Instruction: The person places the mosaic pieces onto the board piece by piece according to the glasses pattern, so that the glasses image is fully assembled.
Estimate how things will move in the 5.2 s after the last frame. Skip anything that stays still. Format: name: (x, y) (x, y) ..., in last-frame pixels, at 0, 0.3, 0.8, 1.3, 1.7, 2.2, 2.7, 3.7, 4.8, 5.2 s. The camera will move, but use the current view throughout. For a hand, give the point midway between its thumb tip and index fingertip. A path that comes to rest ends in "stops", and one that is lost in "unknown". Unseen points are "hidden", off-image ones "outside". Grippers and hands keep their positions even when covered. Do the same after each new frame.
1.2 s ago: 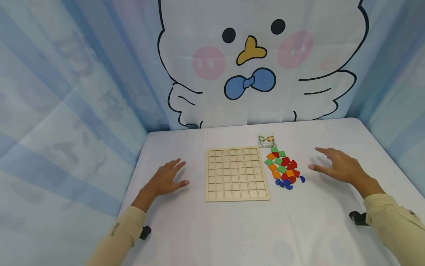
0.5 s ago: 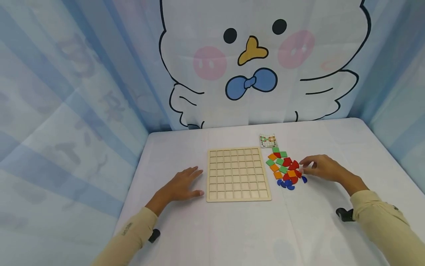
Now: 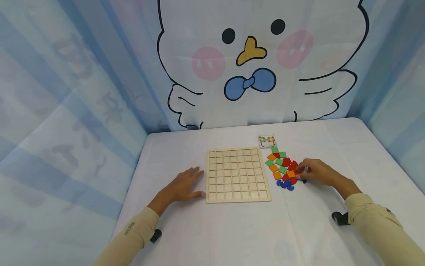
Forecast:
red quarter-circle mosaic piece: (297, 174) (297, 174) (299, 174) (300, 170) (303, 167) (298, 167) (289, 169) (275, 169) (262, 157) (255, 156)
right hand: (295, 174) (295, 174) (297, 176) (296, 172) (297, 170) (291, 170) (287, 167) (275, 170) (262, 157) (256, 157)

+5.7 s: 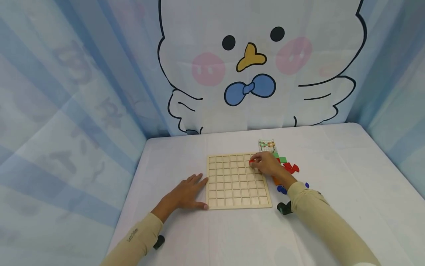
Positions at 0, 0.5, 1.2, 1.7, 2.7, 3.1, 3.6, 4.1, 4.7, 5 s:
right hand: (251, 161) (249, 162) (250, 163) (250, 164) (249, 163) (249, 164) (252, 159) (276, 160) (289, 179) (291, 180)

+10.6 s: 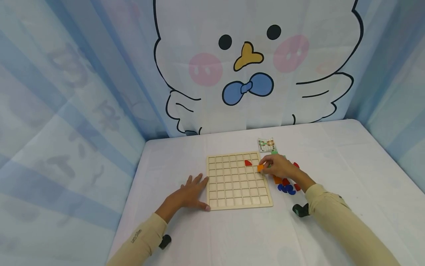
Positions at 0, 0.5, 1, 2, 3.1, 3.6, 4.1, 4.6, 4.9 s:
right hand: (261, 168) (258, 168) (257, 168) (257, 168) (247, 162) stops

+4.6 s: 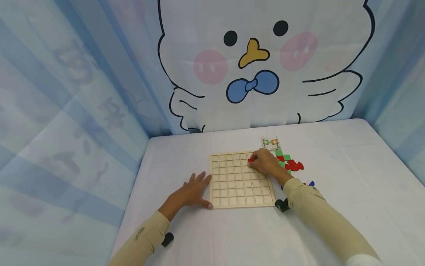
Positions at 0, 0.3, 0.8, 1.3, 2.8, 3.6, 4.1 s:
right hand: (250, 162) (250, 162) (250, 161) (254, 157) (260, 162) (260, 161) (270, 157)

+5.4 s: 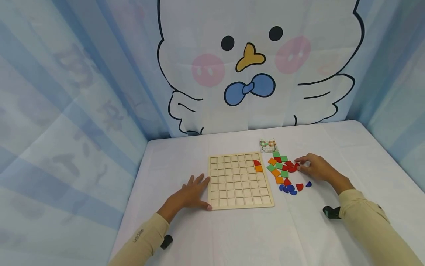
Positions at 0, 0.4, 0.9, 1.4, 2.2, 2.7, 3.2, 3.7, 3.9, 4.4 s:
red quarter-circle mosaic piece: (297, 166) (298, 165) (300, 165) (295, 166) (275, 170) (264, 172) (261, 172) stops
right hand: (295, 165) (296, 166) (296, 167) (291, 167) (274, 171) (263, 174) (260, 174) stops

